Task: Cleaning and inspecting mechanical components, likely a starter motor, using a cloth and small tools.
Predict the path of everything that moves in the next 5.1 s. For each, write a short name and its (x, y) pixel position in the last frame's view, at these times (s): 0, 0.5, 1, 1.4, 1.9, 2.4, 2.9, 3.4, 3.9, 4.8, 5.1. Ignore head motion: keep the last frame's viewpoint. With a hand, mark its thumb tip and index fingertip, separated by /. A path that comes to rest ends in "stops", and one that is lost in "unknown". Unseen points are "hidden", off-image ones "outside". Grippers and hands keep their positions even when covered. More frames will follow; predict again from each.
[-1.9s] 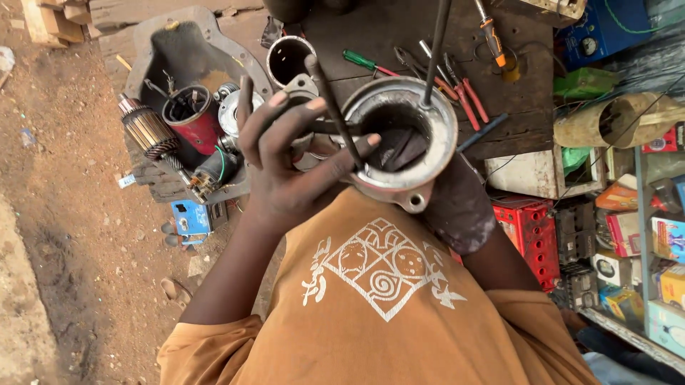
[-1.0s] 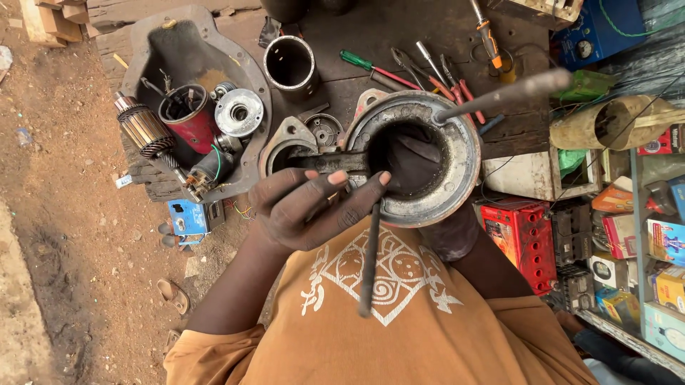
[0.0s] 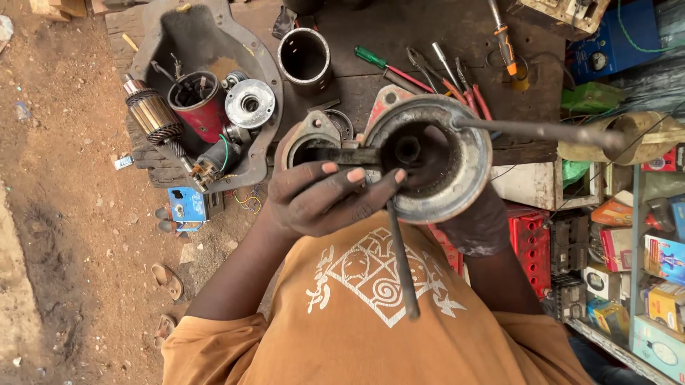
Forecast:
red and silver starter motor housing with two long bolts: (402, 158) (391, 154) (388, 147) (388, 144) (380, 135) (380, 144) (387, 153) (385, 152) (406, 149) (368, 127) (345, 124)
dark purple-grey cleaning cloth: (473, 219) (454, 213) (445, 214) (480, 179) (447, 204) (457, 212) (461, 214) (468, 207) (470, 192) (440, 195) (499, 132)
left hand: (380, 182)/(403, 178) (366, 165)/(391, 182) (348, 157)/(385, 169) (342, 160)/(390, 167) (364, 157)/(375, 165) (349, 159)/(377, 180) (371, 172)/(368, 174) (224, 207)/(276, 96) (294, 209)/(315, 117) (210, 133)/(265, 95) (255, 166)/(279, 78)
right hand: (453, 151)/(425, 133) (398, 159)/(384, 136) (387, 176)/(393, 133) (413, 147)/(427, 120) (394, 190)/(389, 147) (377, 199)/(402, 123) (424, 145)/(404, 122) (430, 135)/(395, 127) (449, 108)/(417, 102) (368, 172)/(383, 137) (377, 176)/(396, 120)

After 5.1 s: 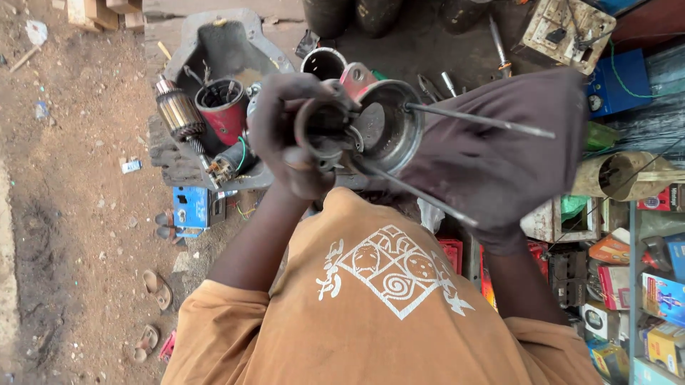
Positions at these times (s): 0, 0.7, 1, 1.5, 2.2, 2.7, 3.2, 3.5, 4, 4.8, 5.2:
red and silver starter motor housing with two long bolts: (364, 125) (390, 87) (384, 92) (358, 86) (327, 97) (366, 96) (381, 100) (388, 106) (382, 128) (366, 180) (394, 116)
dark purple-grey cleaning cloth: (498, 150) (454, 164) (430, 179) (403, 184) (437, 154) (418, 183) (421, 155) (423, 167) (450, 156) (428, 161) (431, 140)
left hand: (284, 152)/(306, 84) (431, 220)/(413, 128) (366, 247)/(386, 144) (341, 215)/(335, 128) (290, 195)/(286, 103) (391, 208)/(381, 132) (391, 176)/(370, 120) (408, 194)/(390, 128) (370, 162)/(365, 100) (434, 145)/(408, 97) (432, 134)/(398, 82)
right hand: (383, 185)/(404, 135) (377, 168)/(382, 123) (369, 162)/(362, 136) (329, 195)/(327, 161) (408, 129)/(375, 116) (394, 114)/(376, 106) (357, 132)/(368, 118) (372, 134)/(376, 126) (417, 157)/(414, 117) (363, 172)/(361, 171) (371, 132)/(384, 124)

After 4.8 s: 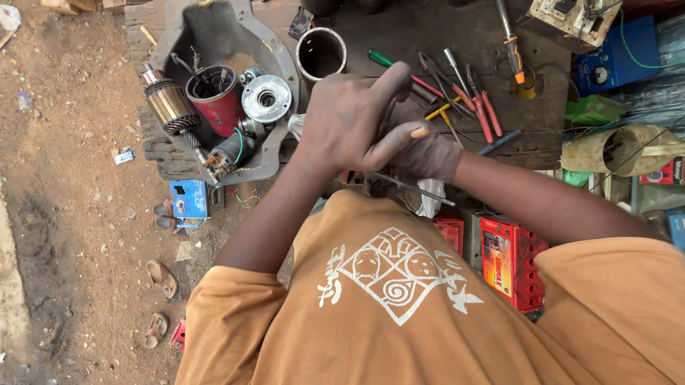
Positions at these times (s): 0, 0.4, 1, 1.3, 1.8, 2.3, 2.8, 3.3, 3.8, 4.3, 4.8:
red and silver starter motor housing with two long bolts: (359, 171) (383, 102) (362, 139) (368, 117) (387, 94) (396, 105) (410, 106) (404, 107) (431, 120) (426, 121) (441, 150)
dark purple-grey cleaning cloth: (423, 148) (426, 125) (466, 129) (448, 164) (460, 149) (463, 168) (485, 161) (485, 162) (500, 166) (500, 159) (549, 139)
left hand: (425, 130)/(396, 82) (423, 119)/(385, 67) (309, 78)/(314, 76) (280, 68)/(281, 64) (304, 79)/(336, 65) (306, 92)/(327, 94) (317, 92)/(338, 91) (302, 96)/(322, 82) (333, 126)/(362, 121) (324, 122)/(351, 121) (335, 123)/(361, 117)
right hand: (357, 163)/(355, 161) (363, 121)/(376, 112) (423, 123)/(426, 102) (402, 146)/(418, 106) (385, 147)/(402, 79) (383, 157)/(375, 102) (401, 147)/(423, 78) (460, 112)/(457, 84) (439, 99)/(396, 87) (460, 105)/(449, 64) (474, 108)/(471, 66)

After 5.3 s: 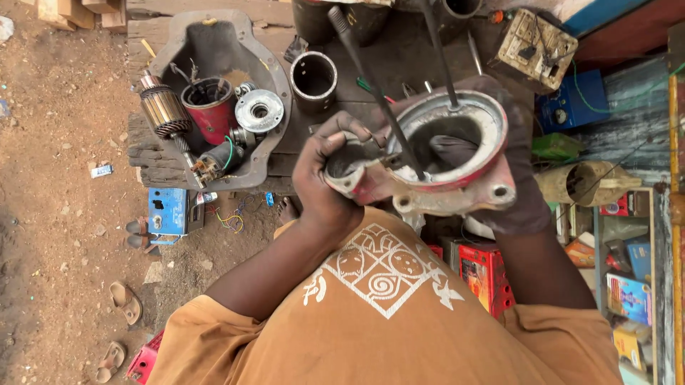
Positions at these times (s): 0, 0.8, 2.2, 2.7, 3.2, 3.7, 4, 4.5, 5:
red and silver starter motor housing with two long bolts: (437, 155) (425, 157) (376, 165) (387, 176) (394, 174) (388, 166) (383, 178) (382, 168) (382, 158)
dark purple-grey cleaning cloth: (519, 182) (471, 210) (463, 225) (470, 234) (464, 241) (467, 232) (463, 242) (462, 231) (451, 228)
left hand: (333, 136)/(354, 135) (335, 152)/(358, 153) (227, 97)/(300, 119) (230, 106)/(311, 133) (251, 116)/(331, 121) (238, 102)/(324, 124) (228, 106)/(321, 129) (227, 110)/(322, 129) (234, 113)/(319, 115)
right hand: (458, 164)/(405, 103) (414, 164)/(407, 133) (393, 232)/(401, 161) (415, 200)/(420, 176) (422, 216)/(404, 157) (466, 175)/(439, 169) (402, 210)/(413, 178) (390, 210)/(396, 186) (390, 204)/(413, 152)

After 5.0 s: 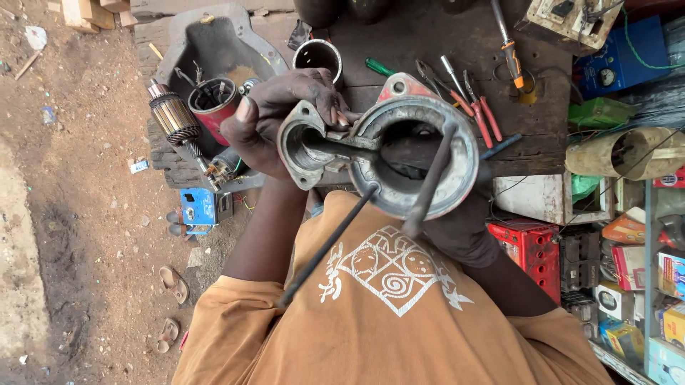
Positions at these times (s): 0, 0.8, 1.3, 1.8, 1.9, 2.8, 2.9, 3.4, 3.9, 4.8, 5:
red and silver starter motor housing with two long bolts: (390, 152) (409, 109) (401, 113) (414, 119) (421, 106) (361, 105) (360, 103) (437, 122) (436, 108) (423, 115) (424, 111)
dark purple-grey cleaning cloth: (466, 225) (455, 192) (444, 197) (433, 192) (434, 185) (429, 189) (429, 192) (412, 178) (448, 182) (466, 183) (482, 178)
left hand: (240, 109)/(326, 109) (397, 156)/(398, 130) (395, 170)/(398, 138) (396, 168)/(400, 127) (393, 158)/(393, 116) (328, 118)/(341, 103) (328, 119)/(335, 104) (409, 152)/(395, 128) (388, 121)/(394, 96) (400, 120)/(405, 108) (404, 120)/(406, 104)
right hand: (403, 198)/(427, 145) (396, 172)/(388, 150) (387, 185)/(385, 159) (380, 179)/(381, 163) (383, 176)/(378, 166) (427, 82)/(435, 100) (429, 87)/(438, 109) (414, 67)/(425, 97) (410, 149)/(414, 142) (408, 175)/(406, 161) (421, 155)/(421, 139)

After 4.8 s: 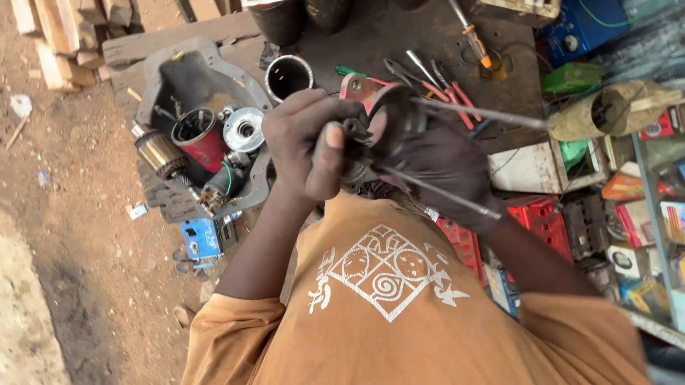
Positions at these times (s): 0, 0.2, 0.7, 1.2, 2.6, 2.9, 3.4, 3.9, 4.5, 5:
red and silver starter motor housing with two long bolts: (375, 120) (374, 116) (383, 114) (384, 109) (393, 155) (412, 145) (410, 144) (407, 156) (395, 167) (397, 160)
dark purple-grey cleaning cloth: (444, 171) (459, 165) (427, 171) (438, 168) (483, 171) (490, 188) (478, 196) (477, 196) (472, 202) (462, 202)
left hand: (349, 133)/(356, 115) (353, 132)/(356, 110) (407, 145)/(399, 120) (394, 132)/(391, 124) (270, 96)/(305, 88) (291, 104)/(328, 118) (282, 128)/(333, 145) (288, 122)/(330, 140) (282, 125)/(329, 146) (277, 132)/(325, 140)
right hand: (384, 176)/(378, 162) (390, 154)/(387, 137) (392, 135)/(385, 129) (387, 156)/(395, 147) (427, 142)/(422, 112) (434, 138)/(437, 110) (470, 164)/(416, 116) (402, 161)/(396, 134) (390, 169)/(380, 139) (403, 159)/(402, 136)

